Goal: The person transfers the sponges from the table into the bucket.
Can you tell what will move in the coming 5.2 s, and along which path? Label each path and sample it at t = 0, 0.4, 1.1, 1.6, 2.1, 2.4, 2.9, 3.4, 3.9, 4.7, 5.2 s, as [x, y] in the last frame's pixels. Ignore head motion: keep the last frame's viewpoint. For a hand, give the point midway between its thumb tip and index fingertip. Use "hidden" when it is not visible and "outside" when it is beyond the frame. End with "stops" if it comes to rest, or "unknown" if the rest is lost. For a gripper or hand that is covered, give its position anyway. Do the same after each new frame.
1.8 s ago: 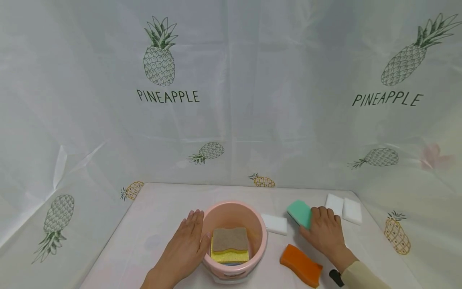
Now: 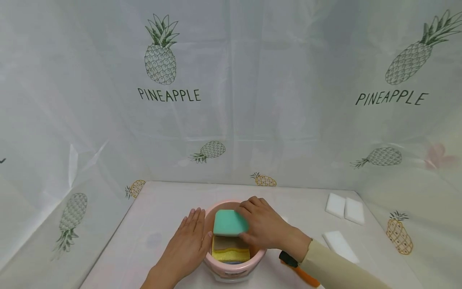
green sponge: [232, 222] [229, 227] [233, 234] stops
right hand: [238, 225] [235, 229] [248, 219] [273, 212] [299, 223] [311, 233] [312, 253] [311, 260] [338, 252] [348, 260] [349, 254]

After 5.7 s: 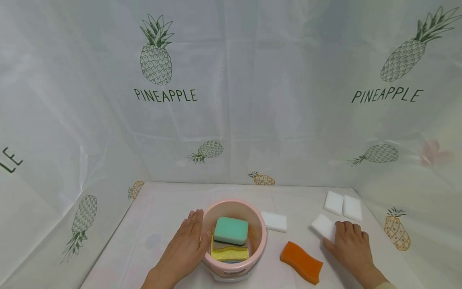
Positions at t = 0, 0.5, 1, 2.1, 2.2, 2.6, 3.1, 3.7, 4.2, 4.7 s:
white sponge: [327, 229] [310, 218] [294, 207] [233, 214] [231, 216] [230, 220] [230, 225] stops
right hand: [338, 239] [320, 225] [304, 212] [240, 218] [237, 220] [234, 224] [233, 225] [247, 204] [274, 204] [281, 220]

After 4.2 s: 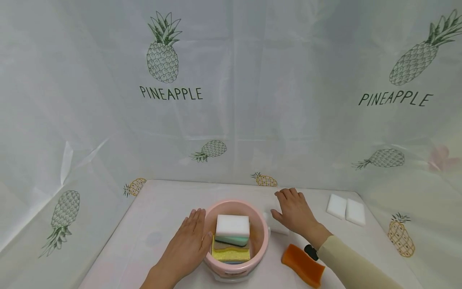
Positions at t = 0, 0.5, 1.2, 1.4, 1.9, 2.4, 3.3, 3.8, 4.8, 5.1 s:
white sponge: [275, 223] [275, 223] [276, 222] [276, 223] [277, 220] [277, 213] [271, 195] [259, 195] [236, 210] [234, 215]
right hand: [277, 205] [283, 222] [284, 227] [284, 227] [285, 225] [287, 218] [281, 199] [268, 199] [245, 215] [243, 220]

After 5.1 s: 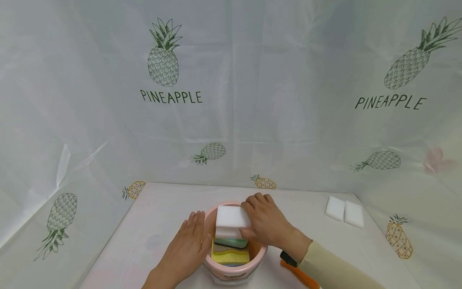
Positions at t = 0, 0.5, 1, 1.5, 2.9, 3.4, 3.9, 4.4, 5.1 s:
orange sponge: [300, 274] [300, 274] [300, 274] [300, 274] [303, 264] [302, 243] [288, 215] [251, 217] [229, 242]
right hand: [242, 221] [241, 225] [241, 224] [261, 216] [308, 273] [308, 250] [296, 221] [255, 222] [234, 244]

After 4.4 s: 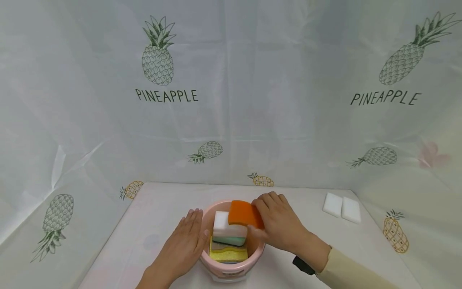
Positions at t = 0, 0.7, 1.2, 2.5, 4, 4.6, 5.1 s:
orange sponge: [247, 214] [226, 240] [226, 242] [225, 249] stops
right hand: [252, 220] [231, 242] [231, 246] [232, 247] [285, 199] [321, 201] [332, 209]

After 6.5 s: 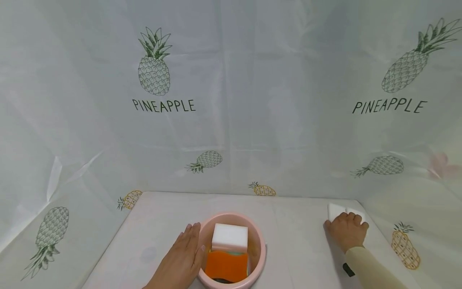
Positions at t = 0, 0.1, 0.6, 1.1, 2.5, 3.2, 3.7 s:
white sponge: [336, 214] [336, 213] [330, 214] [322, 211] [297, 208] [249, 222] [230, 250]
right hand: [342, 228] [342, 228] [340, 228] [339, 224] [311, 216] [265, 229] [245, 253]

